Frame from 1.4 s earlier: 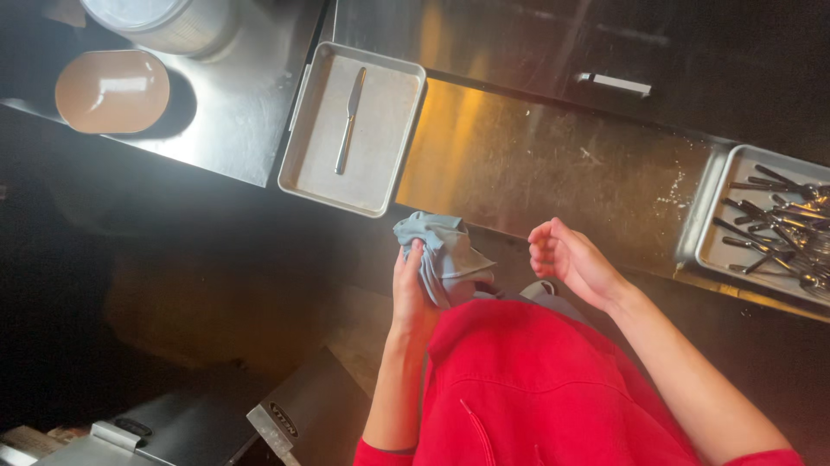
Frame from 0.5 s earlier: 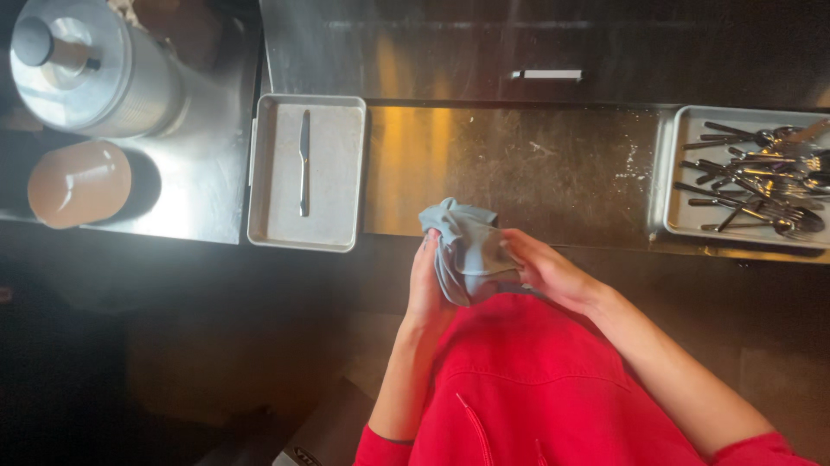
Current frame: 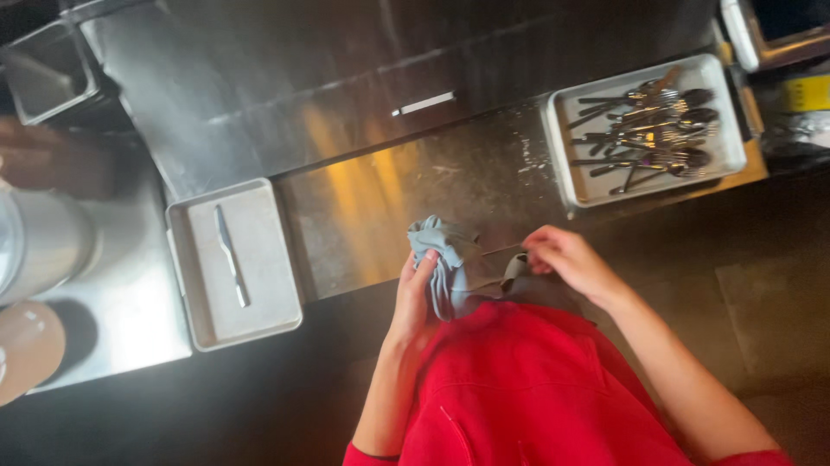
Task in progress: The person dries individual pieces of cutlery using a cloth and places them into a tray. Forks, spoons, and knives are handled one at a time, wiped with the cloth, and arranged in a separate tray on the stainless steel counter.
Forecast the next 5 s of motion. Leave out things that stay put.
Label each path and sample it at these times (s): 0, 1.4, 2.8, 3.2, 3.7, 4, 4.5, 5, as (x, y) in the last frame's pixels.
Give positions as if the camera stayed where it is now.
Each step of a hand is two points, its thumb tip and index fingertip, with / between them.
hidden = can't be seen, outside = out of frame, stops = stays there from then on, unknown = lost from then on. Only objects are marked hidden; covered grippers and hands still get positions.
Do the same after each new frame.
light blue cloth: (445, 261) (551, 212) (612, 115) (662, 134) (660, 134) (671, 136) (622, 119) (545, 156)
steel fork: hidden (638, 151) (722, 56) (713, 54) (707, 59) (691, 86) (620, 94) (527, 143)
left hand: (439, 250)/(442, 236) (561, 199)/(541, 190) (611, 128)/(614, 119) (663, 126)/(660, 117) (672, 133)/(672, 123) (686, 132)/(681, 127) (633, 115)/(623, 102) (552, 155)/(527, 136)
right hand: (532, 249)/(524, 245) (663, 155)/(671, 162) outside outside outside (720, 18)/(716, 22) (649, 109)/(633, 88) (561, 207)/(556, 199)

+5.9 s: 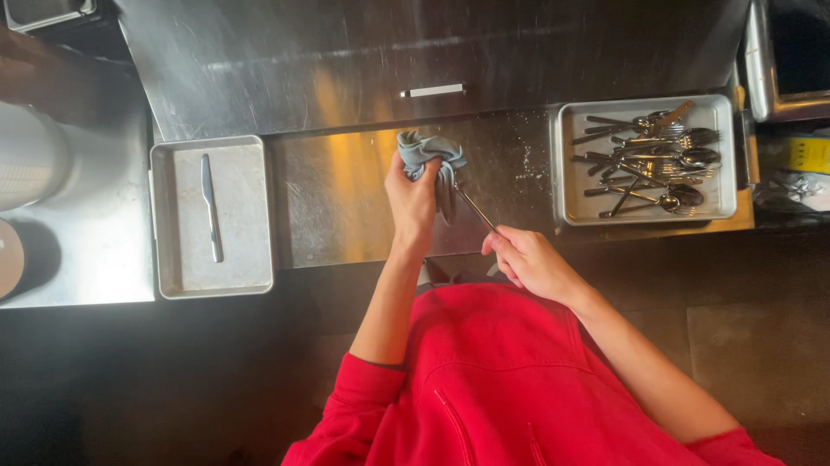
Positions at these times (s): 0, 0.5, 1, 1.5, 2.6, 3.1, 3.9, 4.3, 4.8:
light blue cloth: (432, 159) (418, 153) (414, 168) (455, 202) (387, 262) (322, 360) (304, 326) (393, 242) (514, 246)
steel fork: (467, 201) (450, 199) (463, 192) (447, 205) (382, 211) (263, 199) (237, 210) stops
left hand: (442, 158)/(428, 146) (433, 153)/(417, 140) (404, 166)/(411, 169) (474, 212)/(468, 205) (393, 263)/(388, 254) (321, 359)/(322, 350) (303, 323)/(305, 312) (394, 244)/(400, 231) (512, 241)/(517, 237)
right hand: (491, 234)/(494, 262) (478, 234)/(483, 262) (481, 227)/(475, 251) (492, 185)/(491, 176) (381, 223)/(384, 239) (258, 205)/(271, 216) (295, 228)/(326, 245) (518, 261)/(521, 282) (660, 224)/(644, 241)

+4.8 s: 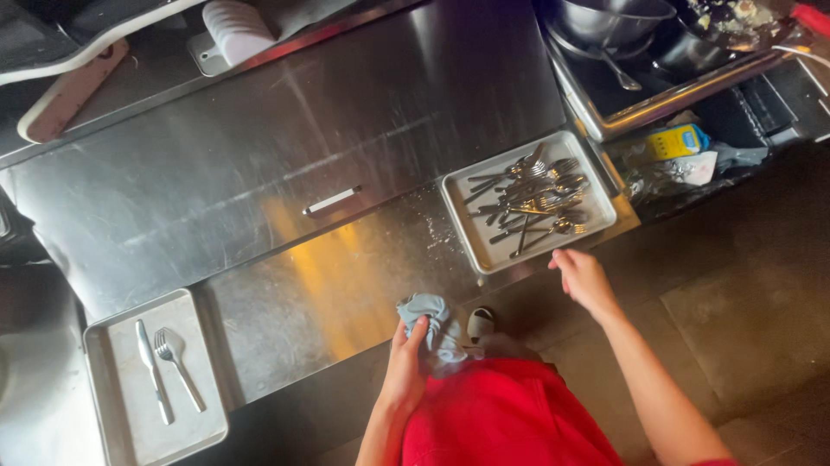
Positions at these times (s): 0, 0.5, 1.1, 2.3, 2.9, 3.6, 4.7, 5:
light blue cloth: (429, 321) (429, 325) (442, 313) (447, 252) (518, 211) (523, 209) (481, 229) (464, 243)
steel spoon: hidden hidden (541, 196) (570, 135) (531, 156) (512, 173) (458, 199) (445, 215)
left hand: (425, 318)/(430, 312) (424, 323)/(425, 314) (437, 311)/(437, 302) (447, 255)/(452, 245) (521, 206)/(519, 198) (528, 200)/(525, 200) (486, 220)/(475, 208) (466, 231)/(459, 223)
right hand: (557, 253)/(552, 271) (584, 174)/(581, 180) (571, 181)/(576, 178) (610, 108)/(607, 106) (549, 104)/(542, 105) (508, 141)/(498, 128) (493, 236)/(485, 233) (470, 248)/(470, 268)

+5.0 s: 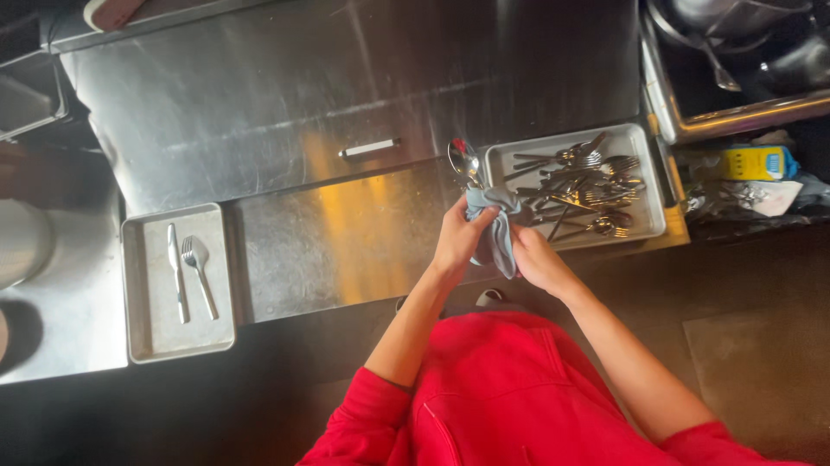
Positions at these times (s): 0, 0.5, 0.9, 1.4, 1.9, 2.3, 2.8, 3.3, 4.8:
light blue cloth: (495, 223) (418, 213) (389, 212) (379, 217) (329, 190) (363, 234) (349, 272) (322, 317) (349, 308)
steel spoon: (482, 189) (424, 219) (409, 234) (405, 251) (380, 247) (378, 227) (373, 255) (346, 255) (212, 266)
left hand: (500, 211)/(495, 201) (419, 203)/(416, 205) (392, 202)/(385, 199) (386, 212)/(385, 213) (328, 190)/(324, 186) (364, 232)/(369, 236) (359, 276)/(357, 275) (328, 319)/(327, 313) (343, 300)/(358, 295)
right hand: (500, 230)/(495, 249) (443, 260)/(457, 284) (417, 265)/(433, 293) (401, 275)/(416, 305) (390, 283)/(405, 315) (377, 279)/(388, 311) (373, 232)/(383, 243) (335, 259)/(333, 263) (474, 299)/(477, 328)

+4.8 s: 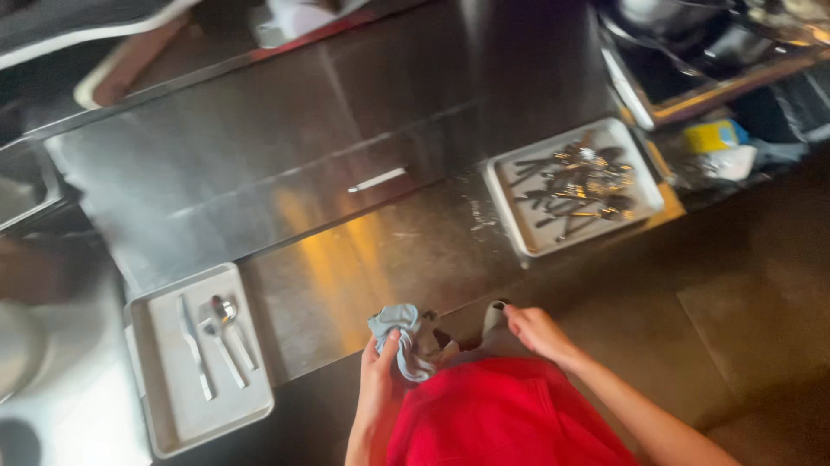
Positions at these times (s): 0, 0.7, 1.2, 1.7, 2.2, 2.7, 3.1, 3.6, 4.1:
light blue cloth: (403, 337) (503, 301) (519, 303) (517, 300) (516, 246) (573, 207) (535, 215) (470, 225) (421, 251)
steel fork: hidden hidden (568, 197) (576, 170) (630, 140) (592, 151) (536, 190) (466, 210) (420, 240)
left hand: (398, 329)/(408, 322) (502, 296)/(506, 288) (516, 298)/(518, 292) (515, 295)/(516, 288) (509, 246)/(512, 245) (588, 205)/(580, 197) (548, 201)/(538, 194) (483, 219)/(466, 208) (433, 240)/(410, 225)
right hand: (508, 307)/(517, 335) (611, 189)/(611, 190) (585, 188)/(591, 187) (609, 162)/(608, 162) (674, 102)/(669, 101) (613, 96)/(602, 110) (534, 150)/(529, 153) (496, 245)/(485, 239) (465, 253)/(456, 262)

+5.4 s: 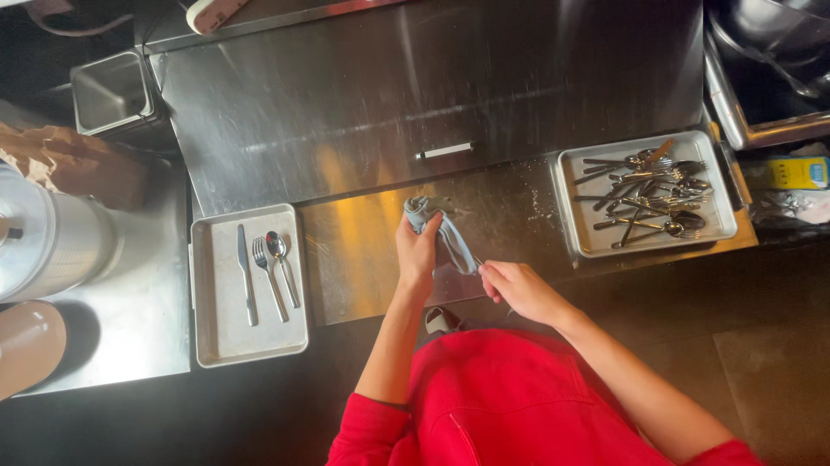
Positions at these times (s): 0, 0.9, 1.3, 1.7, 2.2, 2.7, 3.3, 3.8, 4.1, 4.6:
light blue cloth: (436, 229) (394, 277) (313, 299) (297, 381) (325, 417) (390, 311) (553, 281) (580, 278) (581, 277) (575, 266)
steel fork: (464, 252) (410, 287) (388, 312) (308, 285) (259, 269) stops
steel fork: hidden hidden hidden hidden hidden hidden hidden (638, 209) (634, 206) (654, 177)
left hand: (445, 218)/(435, 208) (390, 268)/(391, 269) (316, 301)/(314, 286) (291, 381)/(291, 372) (312, 418)/(315, 411) (387, 308)/(393, 300) (550, 274)/(556, 272) (577, 271)/(580, 269) (578, 271)/(579, 267) (574, 262)/(574, 259)
right hand: (484, 268)/(489, 296) (432, 311)/(445, 335) (426, 324)/(447, 341) (326, 295)/(334, 311) (269, 293)/(296, 298) (500, 306)/(519, 331) (679, 259)/(669, 280) (672, 202)/(667, 212) (666, 197)/(668, 204) (703, 168)/(698, 169)

